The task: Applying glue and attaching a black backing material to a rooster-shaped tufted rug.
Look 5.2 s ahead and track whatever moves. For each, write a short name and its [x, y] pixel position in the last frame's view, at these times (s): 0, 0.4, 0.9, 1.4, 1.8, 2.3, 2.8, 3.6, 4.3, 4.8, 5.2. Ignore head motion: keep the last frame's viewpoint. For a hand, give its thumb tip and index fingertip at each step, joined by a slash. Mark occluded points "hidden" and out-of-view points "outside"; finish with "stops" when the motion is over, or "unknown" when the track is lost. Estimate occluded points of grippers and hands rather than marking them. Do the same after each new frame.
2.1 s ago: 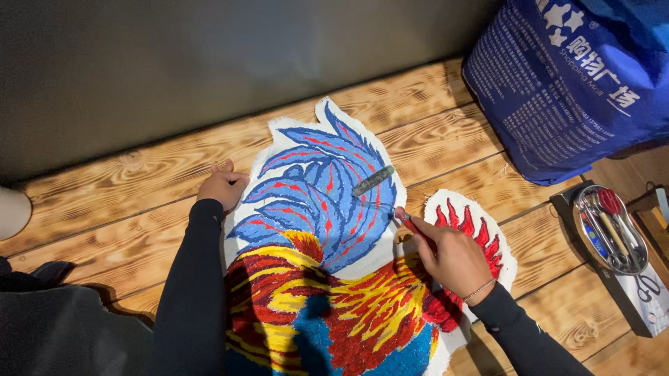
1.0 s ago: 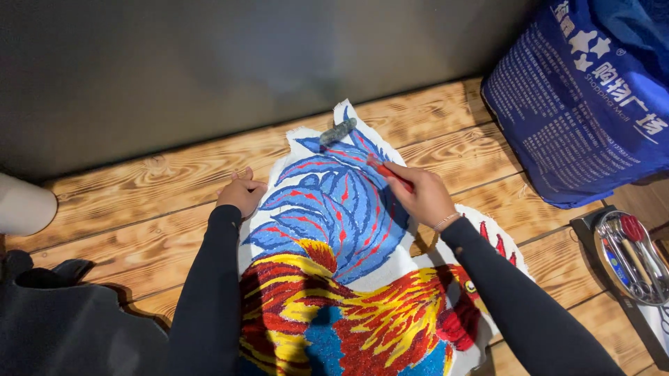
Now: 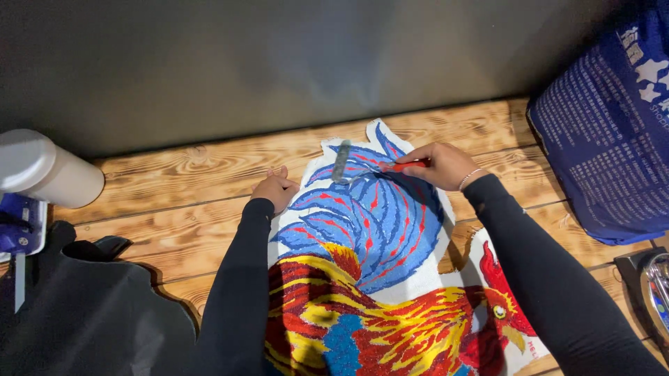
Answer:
small glue roller with red handle: [379, 170] [387, 162] [372, 152] [374, 148] [371, 147] [383, 159] [415, 169] [400, 166] [397, 163] [401, 169] [387, 147]
right hand: [406, 173]/[400, 161] [423, 161]/[415, 152] [406, 142]/[395, 133] [408, 136]/[397, 128] [404, 138]/[394, 131] [414, 156]/[406, 147] [454, 173]/[446, 162] [432, 183]/[430, 171] [420, 178]/[419, 169] [422, 188]/[423, 177] [405, 167]/[406, 159]

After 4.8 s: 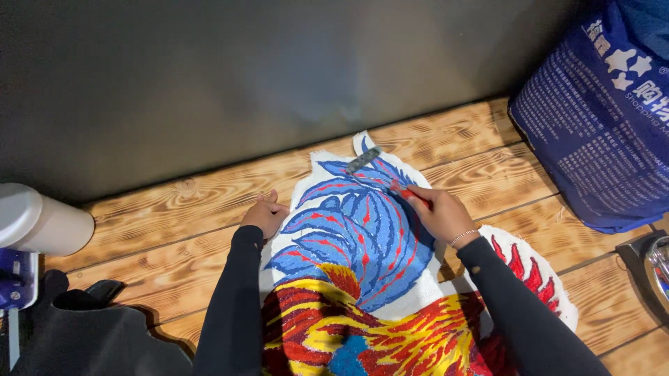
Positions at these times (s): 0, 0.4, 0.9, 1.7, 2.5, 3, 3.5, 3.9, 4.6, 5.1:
small glue roller with red handle: [387, 183] [370, 162] [373, 164] [372, 159] [380, 178] [411, 165] [406, 196] [404, 188] [429, 221] [440, 244]
right hand: [409, 199]/[409, 188] [390, 180]/[390, 171] [392, 181]/[394, 173] [390, 181]/[391, 171] [401, 195]/[402, 185] [436, 193]/[435, 179] [434, 214]/[432, 202] [429, 208]/[429, 197] [450, 247]/[452, 233] [457, 277]/[457, 259]

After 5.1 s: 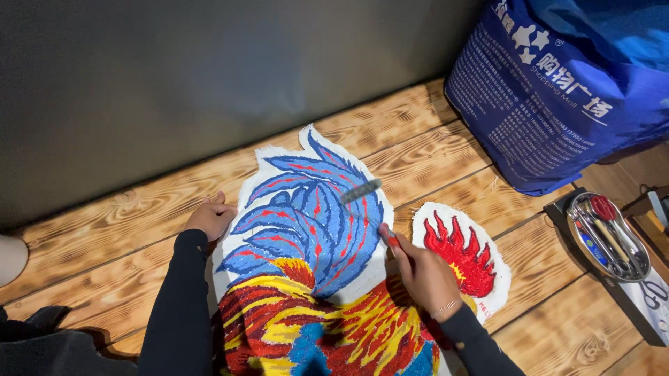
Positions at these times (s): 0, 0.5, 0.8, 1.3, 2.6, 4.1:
small glue roller with red handle: [378, 221] [380, 240] [375, 231] [372, 227] [367, 215] [359, 266]
right hand: [395, 250]/[396, 234] [396, 279]/[397, 256] [388, 267]/[386, 243] [382, 263]/[384, 244] [383, 248]/[384, 231] [354, 305]/[357, 276]

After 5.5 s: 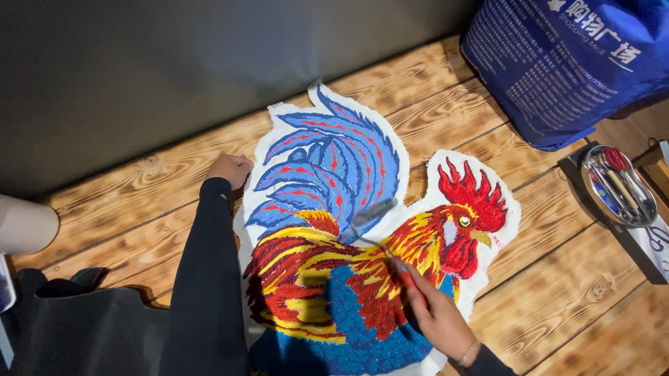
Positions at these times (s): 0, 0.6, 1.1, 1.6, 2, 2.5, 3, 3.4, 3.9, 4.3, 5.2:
small glue roller with red handle: [387, 252] [386, 307] [403, 294] [419, 284] [455, 291] [437, 307] [296, 364] outside outside outside [196, 222]
black rooster-shaped backing sheet: [89, 334] [89, 334] [89, 334] [89, 334] [89, 334] [89, 334] outside outside stops
left hand: [251, 165]/[248, 170] [278, 211]/[274, 209] outside outside outside outside outside outside outside outside outside
right hand: [411, 293]/[410, 266] [427, 315]/[415, 304] [439, 290]/[430, 282] [453, 285]/[449, 267] [504, 322]/[495, 306] [466, 351]/[470, 345] outside outside [22, 322]/[40, 302] outside [225, 284]/[224, 259]

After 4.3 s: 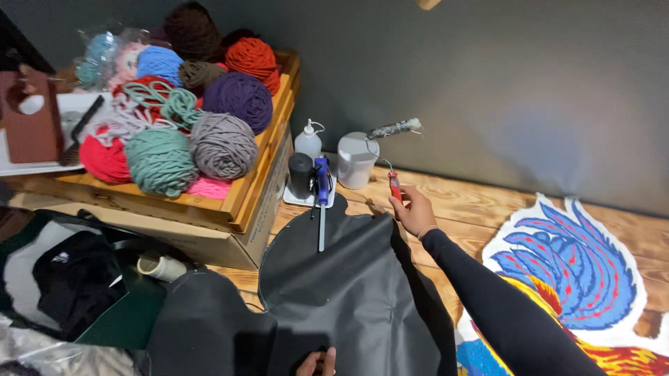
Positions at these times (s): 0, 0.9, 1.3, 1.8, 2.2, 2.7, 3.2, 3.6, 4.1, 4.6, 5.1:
small glue roller with red handle: [391, 169] [553, 241] [507, 240] [465, 214] [438, 182] [387, 191] [272, 107] [224, 108] [206, 140] [202, 150] [210, 146]
left hand: [331, 347]/[328, 358] [328, 330]/[326, 339] [332, 334]/[331, 343] [336, 338]/[337, 351] [329, 329]/[340, 352] [324, 328]/[338, 348] [203, 197]/[200, 193] [200, 186]/[201, 172] [207, 197]/[204, 170] [211, 188]/[202, 175] [161, 315]/[149, 318]
right hand: [392, 199]/[396, 188] [551, 282]/[542, 270] [514, 277]/[524, 266] [472, 242]/[473, 237] [425, 207]/[421, 205] [376, 218]/[376, 210] [251, 149]/[254, 144] [212, 151]/[219, 132] [214, 181]/[216, 152] [225, 192]/[230, 166] [378, 281]/[382, 269]

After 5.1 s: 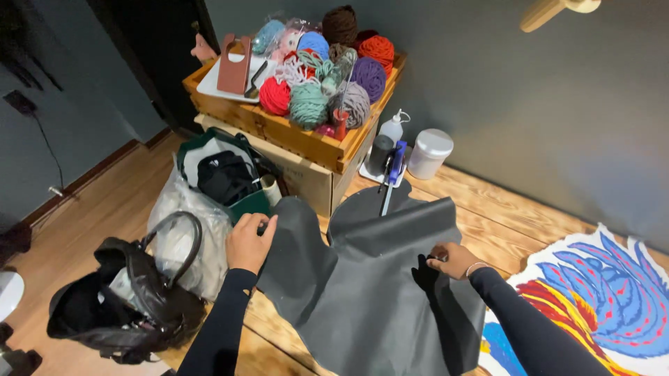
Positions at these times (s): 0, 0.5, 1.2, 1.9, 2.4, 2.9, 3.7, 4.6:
black rooster-shaped backing sheet: [366, 287] [364, 282] [369, 283] [435, 300] [548, 347] [582, 364] [524, 367] outside
left hand: [275, 220]/[266, 221] [279, 244]/[260, 244] [290, 249]/[283, 249] [458, 300]/[453, 305] [422, 278]/[420, 280] [449, 318]/[443, 298] [527, 346]/[510, 311] [627, 343]/[625, 310]
right hand: [429, 262]/[434, 256] [414, 287]/[417, 276] [435, 314]/[440, 304] [502, 327]/[506, 312] outside outside outside outside

